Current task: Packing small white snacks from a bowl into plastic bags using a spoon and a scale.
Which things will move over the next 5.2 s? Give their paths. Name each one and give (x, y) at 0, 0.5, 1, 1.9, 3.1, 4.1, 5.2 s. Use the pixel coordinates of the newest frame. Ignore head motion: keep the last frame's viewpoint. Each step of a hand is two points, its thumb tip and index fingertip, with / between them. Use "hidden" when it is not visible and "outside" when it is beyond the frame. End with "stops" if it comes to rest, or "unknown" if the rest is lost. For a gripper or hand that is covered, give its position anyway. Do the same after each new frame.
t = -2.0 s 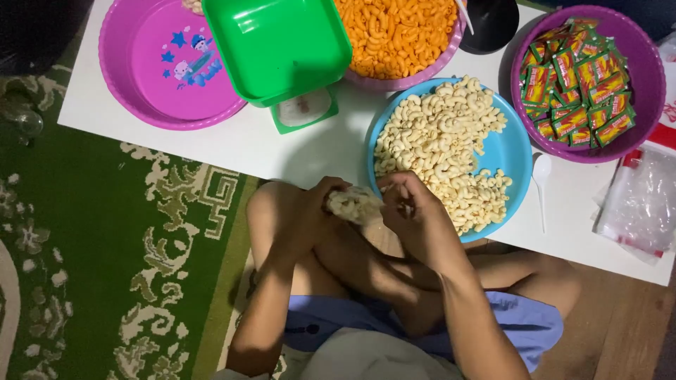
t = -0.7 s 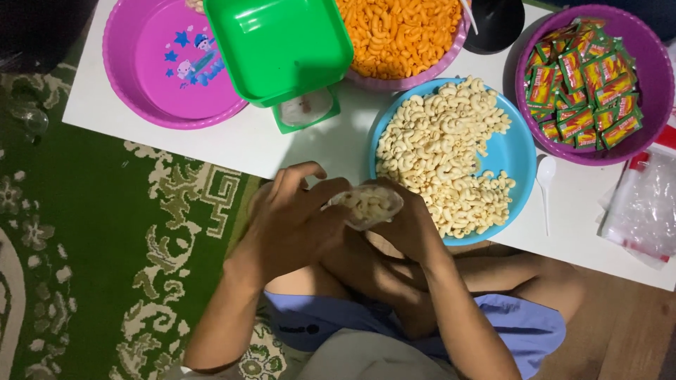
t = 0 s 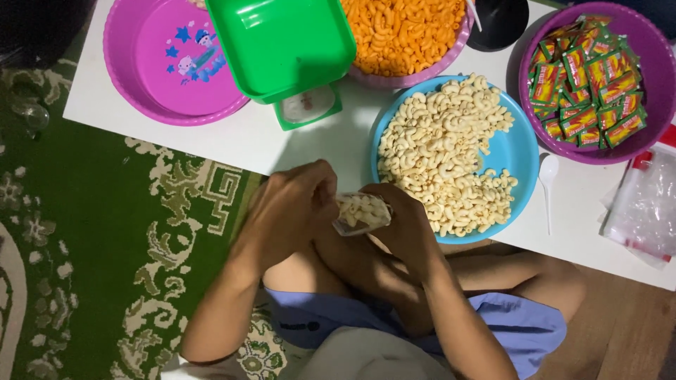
clear plastic bag of white snacks: (361, 212) (355, 204) (362, 209) (356, 179) (356, 196) (355, 172) (360, 163)
white plastic spoon: hidden hidden hidden hidden (428, 192) (533, 168) (519, 162)
left hand: (333, 203)/(326, 201) (304, 188)/(297, 161) (351, 249)/(352, 242) (337, 183)/(340, 159) (353, 170)/(344, 173) (336, 167)/(343, 167) (338, 162)/(348, 154)
right hand: (356, 221)/(362, 192) (356, 212)/(363, 186) (360, 214)/(366, 189) (371, 187)/(375, 176) (372, 205)/(367, 194) (597, 172)/(555, 165) (538, 175)/(528, 167)

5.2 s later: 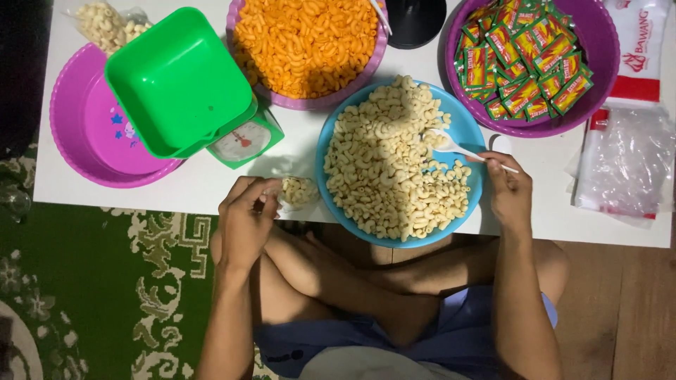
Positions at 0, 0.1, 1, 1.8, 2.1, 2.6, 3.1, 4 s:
clear plastic bag of white snacks: (297, 191) (296, 192) (283, 196) (298, 190) (295, 189) (297, 188) (298, 192) (289, 192)
white plastic spoon: (465, 152) (467, 155) (319, 189) (475, 139) (468, 136) (468, 147) (472, 170) (314, 190)
left hand: (275, 194)/(282, 185) (271, 197)/(282, 184) (260, 196)/(253, 174) (272, 203)/(270, 200) (271, 199)/(271, 198) (274, 196)/(274, 195) (277, 195)/(277, 195) (275, 200)/(266, 191)
right hand: (486, 161)/(474, 155) (494, 165)/(484, 160) (347, 200)/(331, 194) (493, 152)/(486, 148) (484, 150)/(476, 146) (486, 158)/(481, 149) (496, 184)/(490, 176) (336, 200)/(327, 198)

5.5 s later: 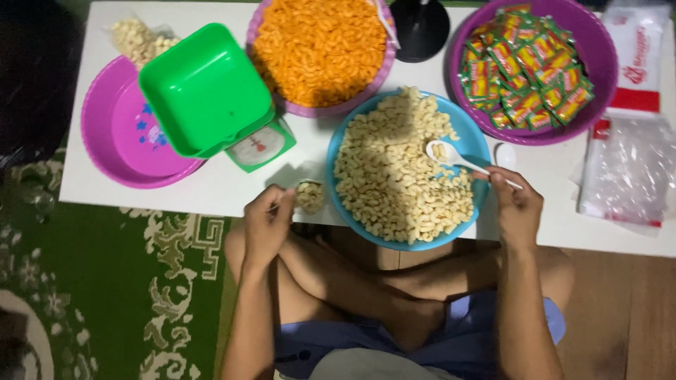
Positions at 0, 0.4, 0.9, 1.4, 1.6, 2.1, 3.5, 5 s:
white plastic spoon: (469, 165) (362, 181) (380, 180) (472, 174) (470, 176) (469, 178) (319, 193) (470, 176)
left hand: (290, 191)/(291, 212) (287, 195)/(284, 207) (289, 201)/(285, 202) (283, 197)/(283, 203) (277, 195)/(281, 204) (286, 200)/(286, 206) stops
right hand: (491, 174)/(484, 167) (392, 190)/(384, 182) (415, 202)/(401, 186) (496, 188)/(487, 182) (496, 186)/(485, 181) (487, 189)/(480, 182) (351, 206)/(339, 210) (492, 189)/(483, 183)

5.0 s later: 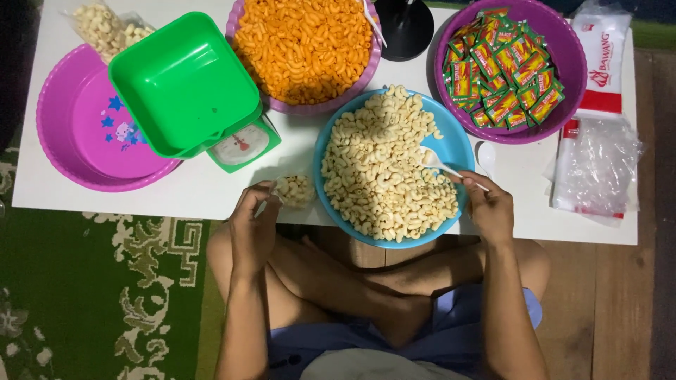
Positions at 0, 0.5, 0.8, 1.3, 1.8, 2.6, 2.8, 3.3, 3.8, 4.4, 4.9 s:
white plastic spoon: (450, 170) (449, 174) (448, 179) (451, 183) (451, 184) (449, 184) (448, 183) (414, 171) (359, 178) (448, 163) (450, 168)
right hand: (471, 181)/(462, 175) (472, 182)/(464, 175) (466, 192)/(459, 185) (475, 191)/(467, 186) (474, 191)/(466, 186) (470, 195)/(462, 188) (473, 191)/(464, 183) (447, 180)/(437, 173) (393, 201)/(382, 200) (468, 173)/(459, 167) (477, 174)/(468, 167)

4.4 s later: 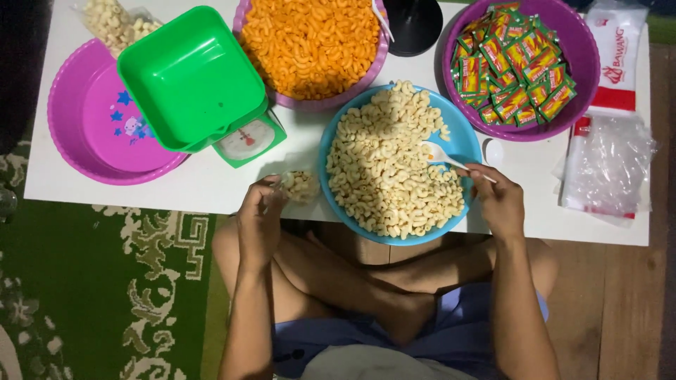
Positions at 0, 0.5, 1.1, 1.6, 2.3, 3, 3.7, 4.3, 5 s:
white plastic spoon: (454, 163) (456, 167) (328, 181) (463, 148) (456, 154) (460, 166) (312, 180) (463, 158) (444, 163)
right hand: (474, 173)/(465, 166) (483, 173)/(474, 167) (354, 194)/(343, 182) (492, 168)/(481, 159) (477, 162)/(469, 156) (488, 171)/(477, 168) (338, 194)/(326, 190) (489, 177)/(479, 170) (457, 175)/(447, 167)

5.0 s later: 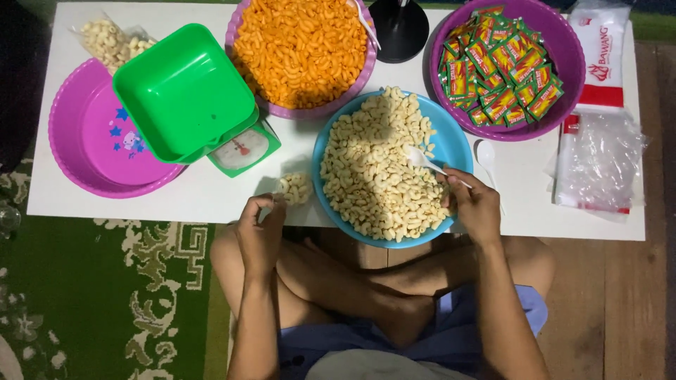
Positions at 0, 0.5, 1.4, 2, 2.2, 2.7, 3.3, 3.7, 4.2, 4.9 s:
white plastic spoon: (436, 168) (441, 175) (315, 186) (457, 155) (453, 154) (453, 159) (354, 178) (313, 186) (464, 166) (454, 169)
right hand: (450, 179)/(440, 172) (464, 180)/(454, 176) (347, 202)/(334, 195) (476, 166)/(467, 160) (471, 164)/(462, 158) (482, 168)/(470, 163) (390, 179)/(376, 176) (347, 205)/(331, 196) (487, 177)/(480, 171) (483, 177)/(473, 173)

